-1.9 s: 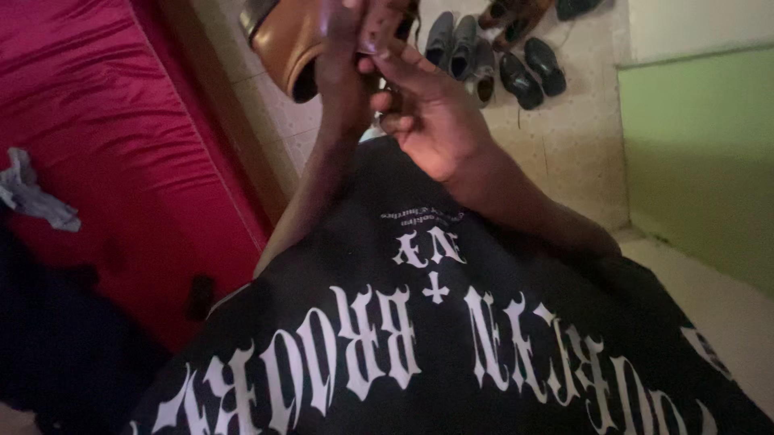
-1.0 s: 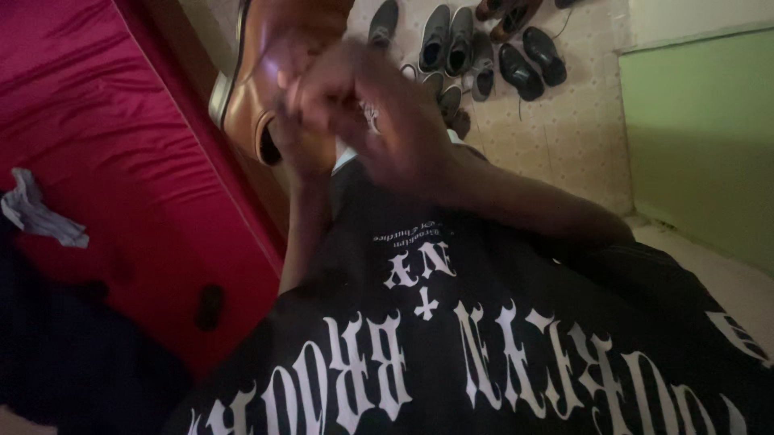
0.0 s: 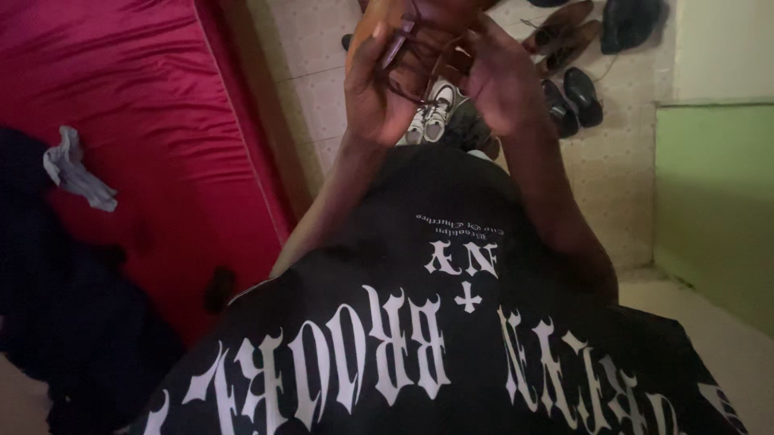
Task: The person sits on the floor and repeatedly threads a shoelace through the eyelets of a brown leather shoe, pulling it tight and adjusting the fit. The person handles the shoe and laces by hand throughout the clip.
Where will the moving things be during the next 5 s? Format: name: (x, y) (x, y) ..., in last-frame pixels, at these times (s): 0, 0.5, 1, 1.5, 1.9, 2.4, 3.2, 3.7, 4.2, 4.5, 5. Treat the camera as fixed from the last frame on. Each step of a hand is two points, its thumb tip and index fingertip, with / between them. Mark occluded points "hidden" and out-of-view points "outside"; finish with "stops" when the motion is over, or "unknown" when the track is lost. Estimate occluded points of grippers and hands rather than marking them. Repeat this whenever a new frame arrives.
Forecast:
brown leather shoe: (423, 24) (357, 8) (369, 15) (393, 16) (411, 26) (394, 46) (376, 57) (385, 58) (397, 46) (384, 48) (385, 43)
dark brown shoelace: (417, 58) (455, 15) (396, 35) (423, 26) (422, 35) (432, 55) (445, 59) (457, 71) (444, 52) (435, 52) (443, 41)
left hand: (372, 33)/(415, 12) outside/(357, 11) outside/(357, 5) (353, 15)/(383, 2) (369, 16)/(397, 4) (404, 35)/(425, 18) (415, 44)/(439, 36) (451, 56)/(460, 53) (391, 33)/(425, 10) (393, 38)/(421, 20) (394, 30)/(436, 21)
right hand: (483, 36)/(464, 19) (634, 22)/(625, 18) (636, 28)/(624, 21) (600, 28)/(594, 23) (477, 49)/(473, 42) (456, 50)/(465, 46) (460, 52)/(457, 56) (472, 60)/(454, 56) (459, 50)/(473, 39) (450, 58)/(455, 47) (455, 66)/(464, 56)

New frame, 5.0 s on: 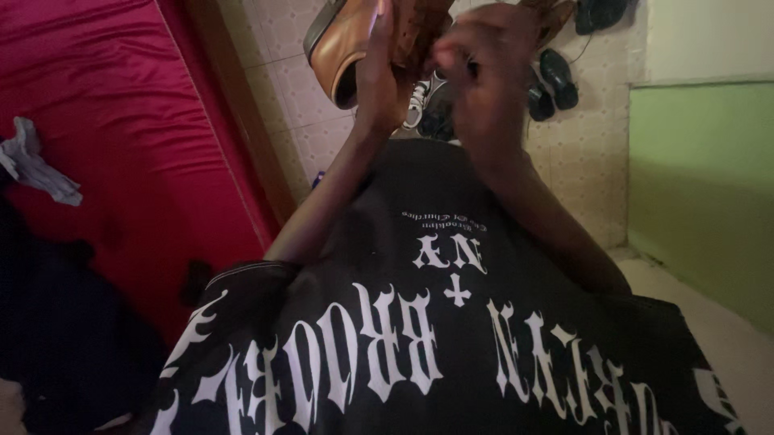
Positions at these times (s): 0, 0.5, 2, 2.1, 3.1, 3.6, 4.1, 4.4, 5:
brown leather shoe: (369, 34) (372, 27) (372, 38) (364, 34) (397, 33) (339, 59) (343, 56) stops
dark brown shoelace: (429, 36) (527, 60) (443, 39) (437, 36) (401, 52) hidden hidden hidden hidden
left hand: (378, 20)/(422, 9) (345, 14)/outside (400, 11)/(432, 47) (401, 5)/(432, 39) outside/(366, 24) (390, 10)/(419, 23) unknown
right hand: (443, 63)/(452, 52) (699, 107)/(724, 86) (455, 40)/(458, 22) (454, 43)/(459, 9) (622, 16)/(603, 8) unknown

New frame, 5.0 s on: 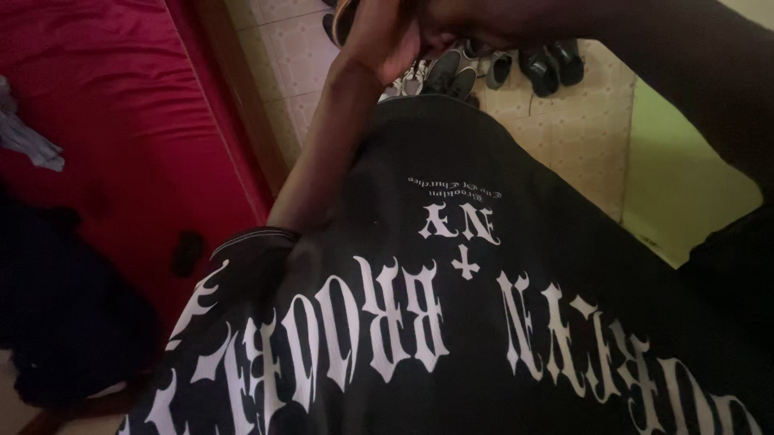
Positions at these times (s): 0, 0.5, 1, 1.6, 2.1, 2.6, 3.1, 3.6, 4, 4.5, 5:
brown leather shoe: (347, 14) (346, 13) (345, 12) (359, 20) outside outside outside outside outside outside (436, 15)
dark brown shoelace: hidden hidden hidden hidden outside outside outside outside (416, 11) (415, 0) (439, 12)
left hand: outside outside outside outside outside outside outside outside outside outside (396, 8)/outside
right hand: (425, 30)/(443, 52) (402, 23)/(418, 46) (419, 14)/(427, 34) (470, 49)/(455, 43) (478, 38)/(479, 33) (471, 33)/(483, 25) (561, 17)/(555, 6) (433, 25)/(441, 30) outside (425, 69)/(433, 51) (434, 57)/(425, 39)

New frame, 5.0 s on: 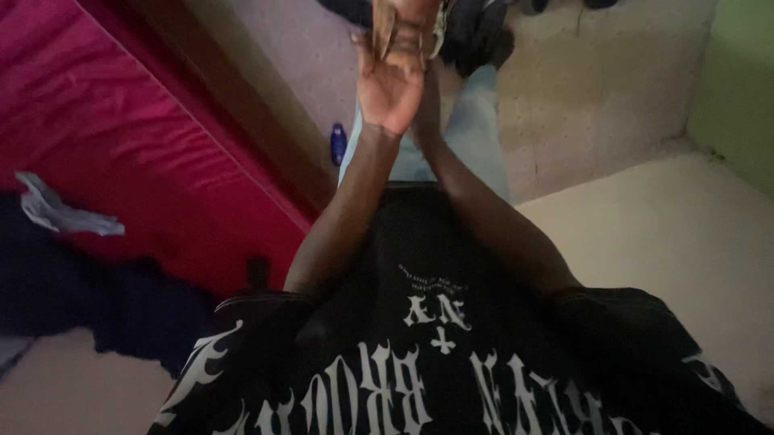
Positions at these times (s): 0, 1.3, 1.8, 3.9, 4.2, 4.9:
brown leather shoe: (409, 19) (408, 33) (404, 7) outside stops
brown leather shoe: hidden hidden hidden outside outside (386, 64)
dark brown shoelace: (406, 43) (399, 60) (401, 22) hidden hidden hidden
left hand: (357, 48)/(367, 34) (359, 54)/(387, 23) (385, 63)/(400, 42) outside outside (345, 66)/(363, 58)
right hand: (415, 71)/(401, 51) (420, 63)/(426, 44) (422, 68)/(425, 49) (453, 54)/(448, 55) (458, 68)/(459, 61) (416, 126)/(462, 64)

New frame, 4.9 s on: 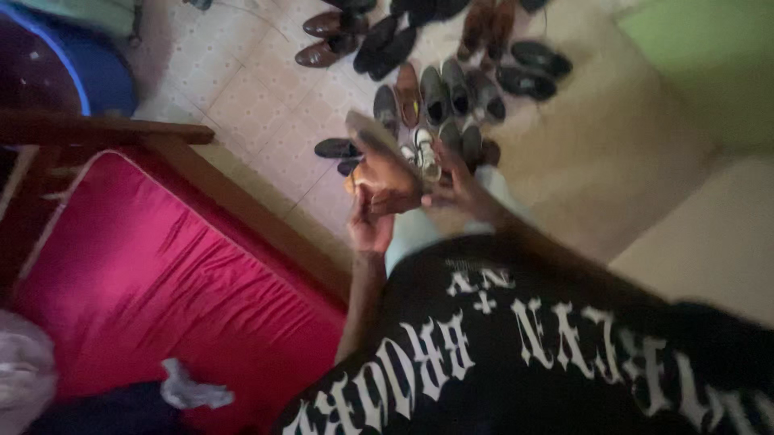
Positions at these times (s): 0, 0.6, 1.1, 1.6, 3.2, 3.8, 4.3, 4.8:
brown leather shoe: (385, 173) (402, 164) (418, 162) (422, 153) (367, 219) (373, 228) (390, 220) (379, 202)
dark brown shoelace: hidden hidden hidden (419, 212) (650, 20) (559, 136) (446, 217) (456, 226)
left hand: (358, 189)/(368, 178) (369, 210)/(387, 200) (363, 200)/(397, 164) (387, 188)/(432, 160) (337, 245)/(342, 217) (345, 247)/(345, 226) (366, 243)/(363, 217) (376, 219)/(362, 190)
right hand: (428, 200)/(437, 144) (440, 215)/(423, 181) (481, 177)/(481, 158) (438, 224)/(449, 212) outside (595, 94)/(579, 76) (504, 233)/(471, 208) (491, 231)/(459, 222)

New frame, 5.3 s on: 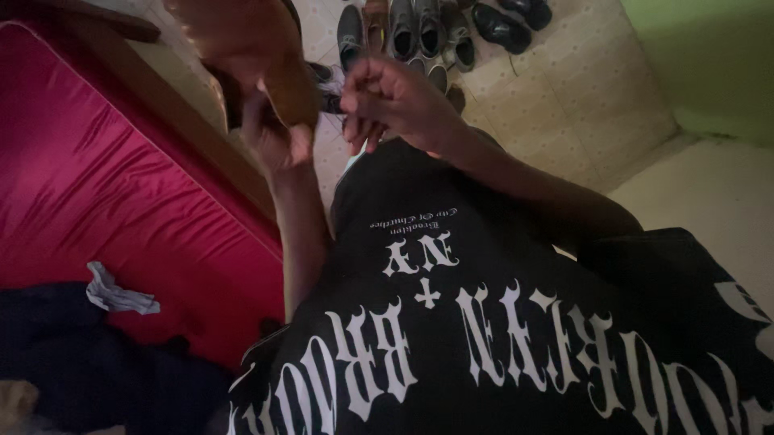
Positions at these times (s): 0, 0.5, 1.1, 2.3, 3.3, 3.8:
brown leather shoe: (252, 54) (275, 83) (255, 83) (247, 62) (279, 82) (276, 96)
left hand: (256, 93)/(257, 69) (263, 97)/(254, 70) (269, 95)/(255, 69) (279, 90)/(250, 56) (314, 95)/(304, 72) (325, 102)/(328, 89)
right hand: (349, 97)/(343, 96) (333, 71)/(315, 47) (356, 65)/(342, 81) (348, 103)/(346, 87) (334, 73)/(336, 74) (329, 89)/(327, 72)

